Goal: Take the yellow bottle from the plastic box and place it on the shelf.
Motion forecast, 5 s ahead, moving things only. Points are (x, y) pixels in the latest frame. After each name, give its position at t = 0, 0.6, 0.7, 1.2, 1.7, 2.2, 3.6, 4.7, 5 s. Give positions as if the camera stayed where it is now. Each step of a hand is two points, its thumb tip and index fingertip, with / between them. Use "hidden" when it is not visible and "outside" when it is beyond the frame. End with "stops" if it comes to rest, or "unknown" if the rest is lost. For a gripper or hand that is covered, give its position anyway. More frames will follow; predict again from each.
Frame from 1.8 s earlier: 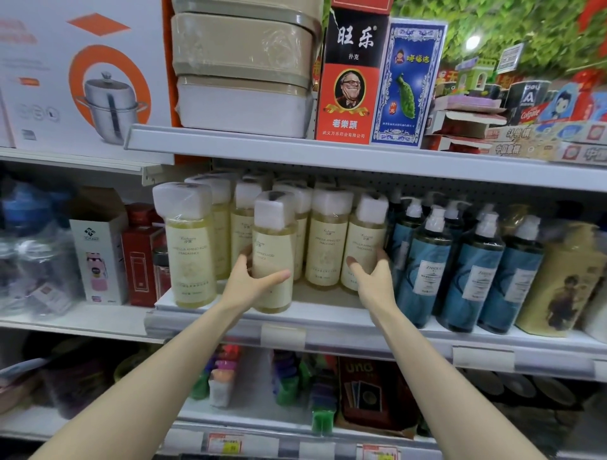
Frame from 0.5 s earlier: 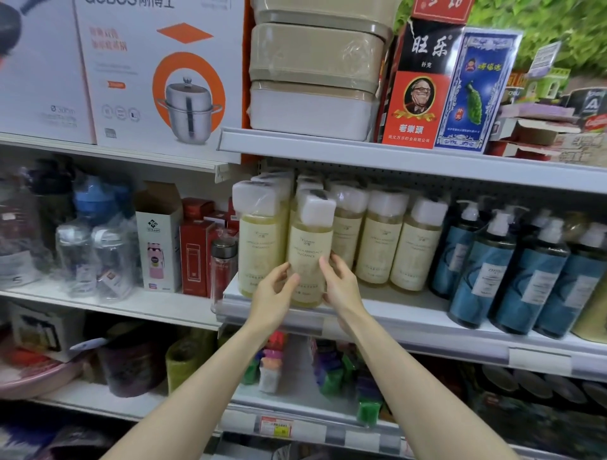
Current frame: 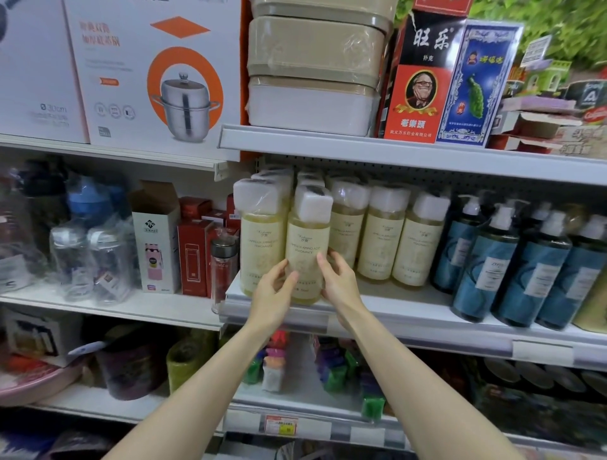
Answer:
yellow bottle with white cap: (419, 241) (419, 241) (419, 241) (422, 240) (421, 238) (420, 237) (423, 237) (431, 245) (431, 245)
left hand: (297, 270)/(288, 254) (307, 271)/(296, 260) (312, 270)/(304, 262) (400, 255)/(386, 251) (420, 247)/(407, 240) (420, 248)/(407, 242) (413, 246)/(400, 247) (431, 417)/(407, 400) outside
right hand: (316, 250)/(318, 244) (334, 250)/(342, 243) (351, 250)/(358, 245) (428, 240)/(428, 245) (442, 233)/(437, 228) (443, 235)/(439, 230) (443, 236)/(438, 230) (453, 412)/(442, 405) outside

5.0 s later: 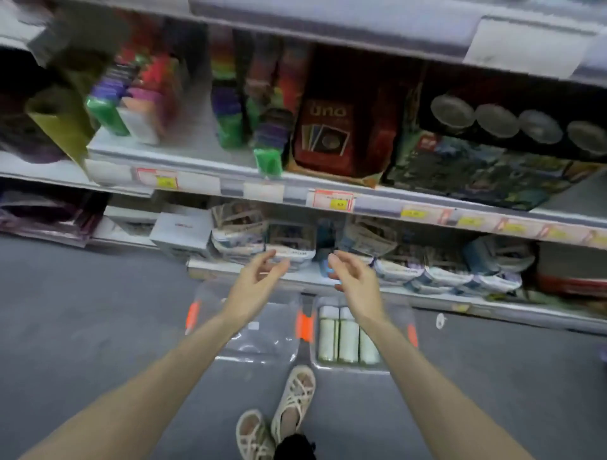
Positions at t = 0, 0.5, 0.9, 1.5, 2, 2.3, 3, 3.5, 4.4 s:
yellow bottle with white cap: (328, 335) (328, 335) (328, 335) (331, 330) (329, 331) (333, 330) (352, 320) (360, 236) hidden
yellow bottle with white cap: (349, 337) (349, 337) (349, 337) (349, 332) (348, 333) (351, 331) (382, 316) (424, 202) hidden
left hand: (286, 259)/(279, 247) (325, 321)/(319, 320) (339, 331)/(331, 332) (337, 328)/(321, 329) (337, 329)/(325, 330) (341, 330)/(330, 331) (363, 315)/(347, 311) (433, 220)/(333, 190) unknown
right hand: (329, 256)/(328, 252) (356, 317)/(356, 317) (358, 330)/(359, 332) (348, 326)/(358, 326) (343, 327)/(356, 327) (343, 326)/(352, 327) (380, 314)/(379, 304) (427, 191)/(409, 166) unknown

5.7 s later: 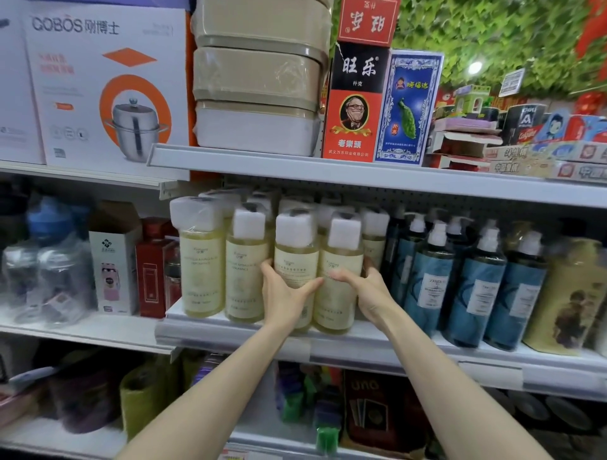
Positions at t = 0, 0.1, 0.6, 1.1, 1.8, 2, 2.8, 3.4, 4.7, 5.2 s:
left hand: (324, 277)/(283, 258) (321, 278)/(280, 257) (308, 291)/(276, 260) (306, 298)/(267, 269) (308, 305)/(271, 282) (309, 309)/(273, 283) (289, 285)/(272, 277) (283, 282)/(273, 274) stops
right hand: (328, 270)/(343, 258) (328, 272)/(344, 256) (328, 284)/(352, 265) (328, 288)/(352, 264) (330, 288)/(351, 263) (331, 288)/(351, 264) (312, 289)/(311, 276) (305, 287)/(308, 275) (307, 276)/(306, 269) (304, 276)/(302, 269)

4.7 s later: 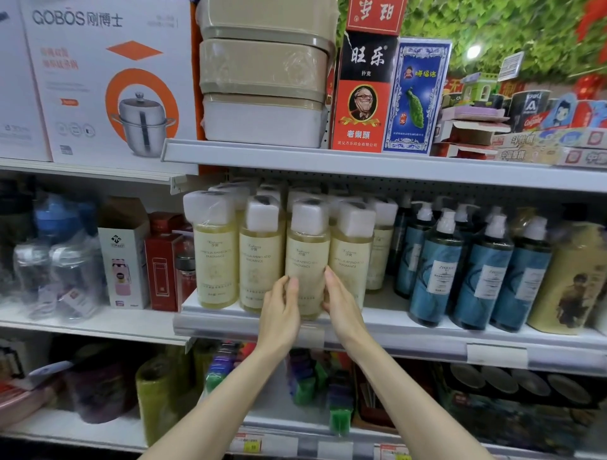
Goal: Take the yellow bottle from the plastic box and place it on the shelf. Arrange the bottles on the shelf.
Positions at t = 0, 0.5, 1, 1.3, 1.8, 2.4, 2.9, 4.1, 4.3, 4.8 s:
yellow bottle with white cap: (352, 258) (352, 258) (352, 258) (352, 258) (350, 261) (349, 261) (348, 261) (338, 266) stops
left hand: (294, 275)/(290, 270) (295, 273)/(290, 267) (291, 273)/(288, 266) (292, 275)/(288, 268) (332, 275)/(327, 267) (336, 277)/(333, 271) (337, 277)/(334, 270) outside/(482, 440) outside outside
right hand: (322, 266)/(318, 260) (319, 266)/(315, 259) (323, 268)/(317, 258) (324, 270)/(317, 260) (371, 252)/(368, 252) (372, 256)/(360, 254) (371, 255)/(360, 252) outside/(526, 450) outside outside

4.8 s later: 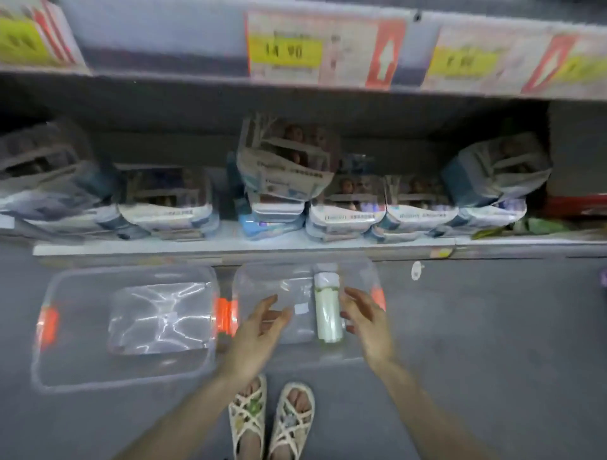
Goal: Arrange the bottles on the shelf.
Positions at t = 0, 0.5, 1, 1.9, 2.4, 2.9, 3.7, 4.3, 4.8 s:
yellow bottle with white cap: (328, 307) (328, 307) (327, 305) (345, 314) hidden hidden hidden hidden hidden
left hand: (288, 308)/(279, 293) (295, 314)/(288, 312) (298, 308)/(294, 308) (320, 334)/(305, 312) unknown
right hand: (337, 292)/(336, 291) (332, 307)/(336, 306) (320, 300)/(331, 299) (332, 316)/(346, 294) unknown

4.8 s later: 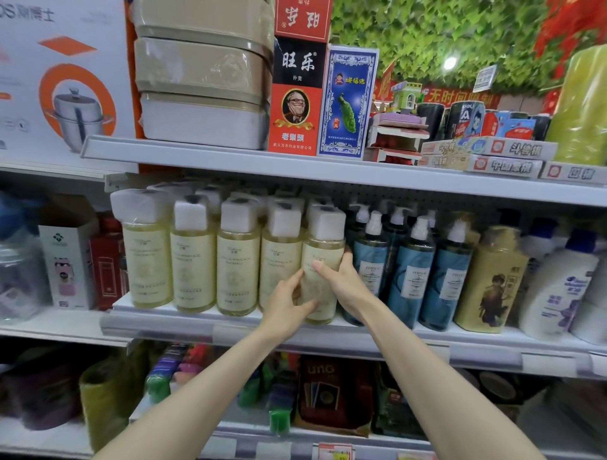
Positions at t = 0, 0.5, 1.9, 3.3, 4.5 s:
left hand: (320, 300)/(302, 264) (315, 282)/(305, 268) (299, 270)/(297, 264) (86, 268)/(100, 258) (102, 245)/(127, 239)
right hand: (309, 261)/(330, 249) (336, 257)/(343, 251) (339, 251)/(337, 244) (127, 256)/(149, 247) (140, 244)/(157, 242)

